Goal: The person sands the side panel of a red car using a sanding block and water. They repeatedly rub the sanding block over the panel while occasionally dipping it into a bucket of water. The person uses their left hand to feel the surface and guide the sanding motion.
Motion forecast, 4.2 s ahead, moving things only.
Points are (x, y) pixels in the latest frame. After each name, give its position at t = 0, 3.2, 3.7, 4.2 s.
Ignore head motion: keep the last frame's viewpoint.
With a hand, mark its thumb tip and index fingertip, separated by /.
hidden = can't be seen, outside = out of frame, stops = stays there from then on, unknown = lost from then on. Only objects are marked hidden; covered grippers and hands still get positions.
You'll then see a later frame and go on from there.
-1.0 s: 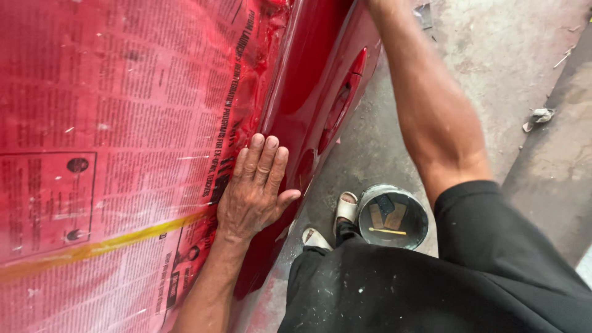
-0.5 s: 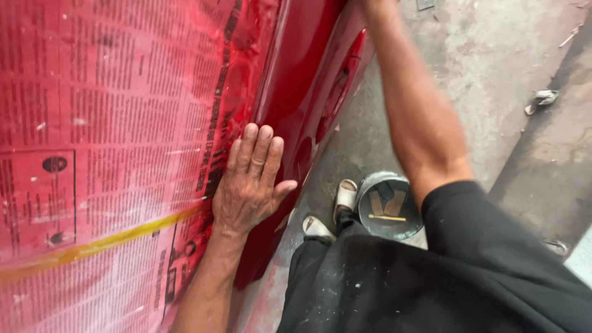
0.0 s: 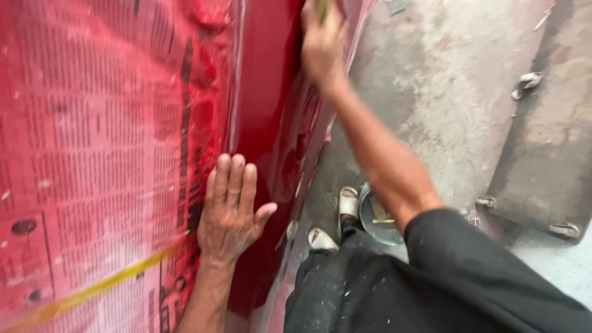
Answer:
yellow sanding block wrapped in dark sandpaper: (323, 9) hidden hidden (245, 98)
left hand: (274, 204)/(249, 164) (267, 213)/(238, 174) (272, 205)/(246, 167) (272, 204)/(246, 164)

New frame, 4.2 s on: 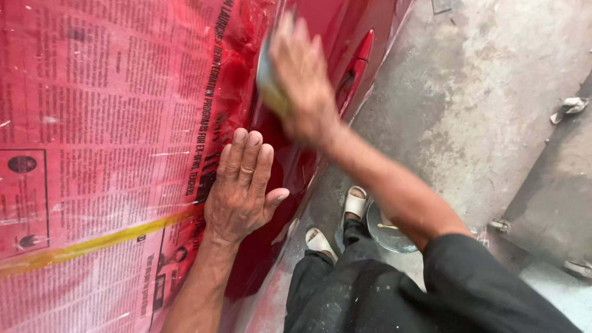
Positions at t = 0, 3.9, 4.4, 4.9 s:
yellow sanding block wrapped in dark sandpaper: (276, 72) outside (289, 56) (328, 214)
left hand: (286, 190)/(266, 143) (292, 187)/(275, 141) (286, 185)/(266, 137) (286, 165)/(276, 120)
right hand: (281, 90)/(279, 55) outside (297, 75)/(306, 30) (323, 224)/(325, 200)

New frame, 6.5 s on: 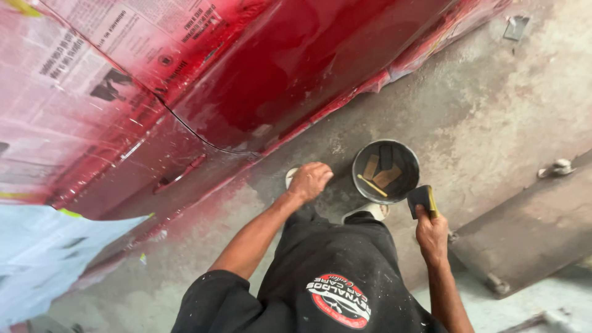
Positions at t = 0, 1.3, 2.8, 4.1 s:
yellow sanding block wrapped in dark sandpaper: (422, 201) (509, 91) outside outside
left hand: (332, 173)/(330, 173) (500, 99)/(493, 91) outside outside
right hand: (420, 204)/(417, 207) (495, 98)/(483, 93) outside outside

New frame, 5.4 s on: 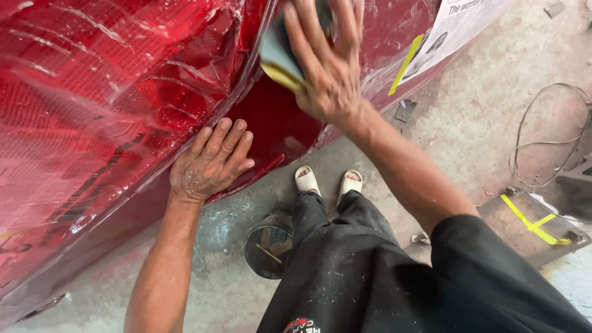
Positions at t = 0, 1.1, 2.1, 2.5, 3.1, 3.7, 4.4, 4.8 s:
yellow sanding block wrapped in dark sandpaper: (289, 46) (306, 73) (282, 72) (338, 134) (372, 135) (291, 174) (304, 158) (334, 131)
left hand: (253, 161)/(248, 130) (255, 160)/(251, 130) (254, 155)/(249, 124) (280, 132)/(264, 85) (275, 147)/(244, 114) (280, 191)/(270, 179) (293, 180)/(294, 177) (321, 156)/(319, 155)
right hand: (283, 70)/(294, 15) (284, 85)/(306, 33) (292, 78)/(291, 30) (336, 146)/(333, 119) (370, 142)/(369, 127) (290, 178)/(288, 175) (304, 156)/(298, 153) (335, 120)/(333, 114)

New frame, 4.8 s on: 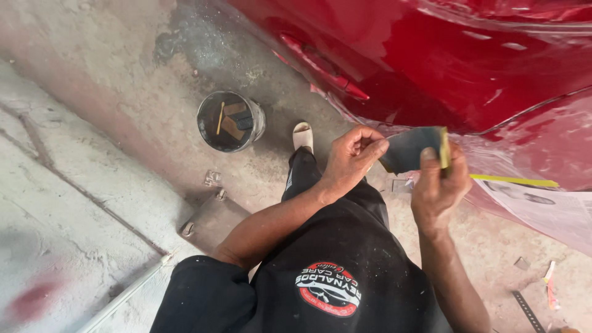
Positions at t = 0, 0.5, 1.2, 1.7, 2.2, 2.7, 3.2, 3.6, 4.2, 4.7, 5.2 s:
yellow sanding block wrapped in dark sandpaper: (416, 150) (410, 140) (431, 163) (513, 131) (463, 91) (526, 103) (560, 99) (563, 113) (453, 86) (537, 113) (572, 121)
left hand: (384, 146)/(383, 144) (407, 166)/(405, 134) (437, 141)/(435, 136) (379, 79)/(404, 75) (362, 76)/(389, 66) (364, 79)/(392, 68) (363, 80)/(394, 69) (366, 82)/(396, 69) stops
right hand: (431, 146)/(435, 142) (393, 156)/(419, 129) (419, 166)/(434, 145) (530, 114)/(531, 114) (480, 68)/(483, 81) (571, 69)/(562, 87) (590, 99)/(573, 122) (556, 87)/(542, 107) (493, 60)/(493, 72) (546, 89)/(538, 109) outside/(576, 115)

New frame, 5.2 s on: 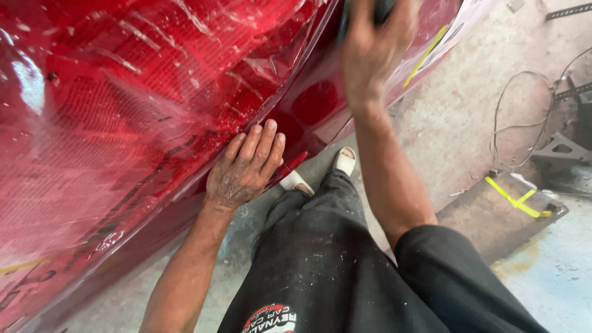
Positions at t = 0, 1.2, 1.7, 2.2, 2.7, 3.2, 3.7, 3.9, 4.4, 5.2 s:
yellow sanding block wrapped in dark sandpaper: (372, 13) (371, 9) (361, 30) (360, 28) (359, 27) (363, 18) (332, 71) (337, 69) (350, 57) outside
left hand: (281, 156)/(280, 132) (284, 154)/(284, 129) (286, 154)/(284, 129) (282, 156)/(280, 131) (281, 155)/(278, 128) (282, 154)/(275, 127) (283, 152)/(276, 125) (284, 149)/(275, 123) (291, 147)/(281, 120) (291, 140)/(282, 115)
right hand: outside/(368, 9) outside outside/(359, 7) unknown

